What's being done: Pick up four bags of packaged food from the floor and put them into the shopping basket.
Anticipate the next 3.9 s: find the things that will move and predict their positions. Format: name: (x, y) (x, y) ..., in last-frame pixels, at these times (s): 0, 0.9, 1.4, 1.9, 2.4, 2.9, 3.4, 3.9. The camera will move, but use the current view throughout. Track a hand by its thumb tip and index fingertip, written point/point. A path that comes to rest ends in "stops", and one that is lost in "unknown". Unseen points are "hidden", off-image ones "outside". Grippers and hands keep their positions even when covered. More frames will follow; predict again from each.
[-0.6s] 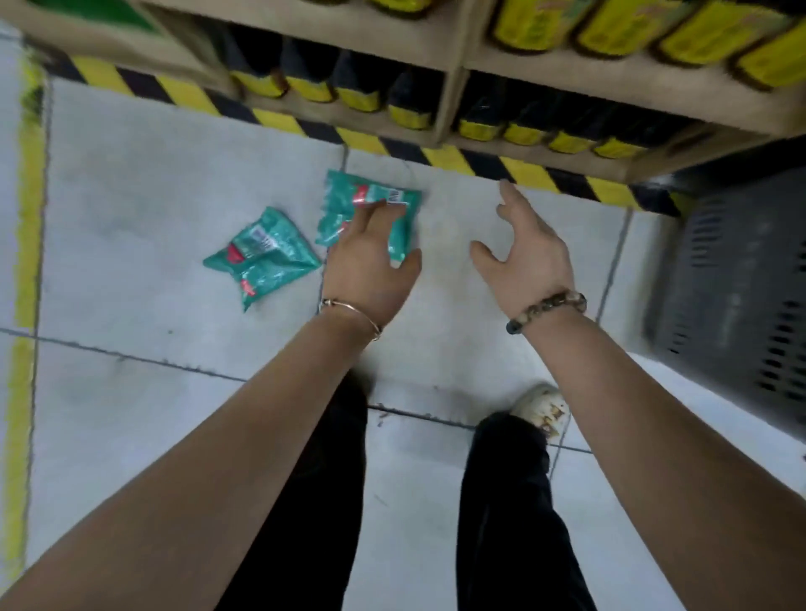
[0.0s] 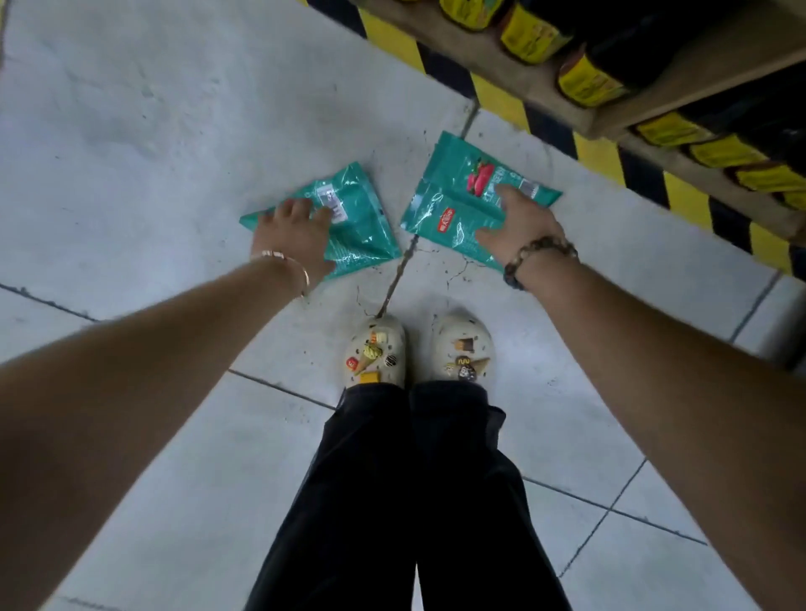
teal food bag: (330, 223) (332, 244) (434, 255) outside outside outside outside outside
teal food bag: (476, 204) (479, 208) (577, 276) outside outside outside outside outside
left hand: (334, 260)/(323, 204) (334, 214)/(311, 208) (401, 204)/(388, 232) outside/(775, 314) outside outside outside outside
right hand: (477, 226)/(493, 187) (480, 188)/(498, 181) (632, 262)/(629, 276) outside outside outside outside outside

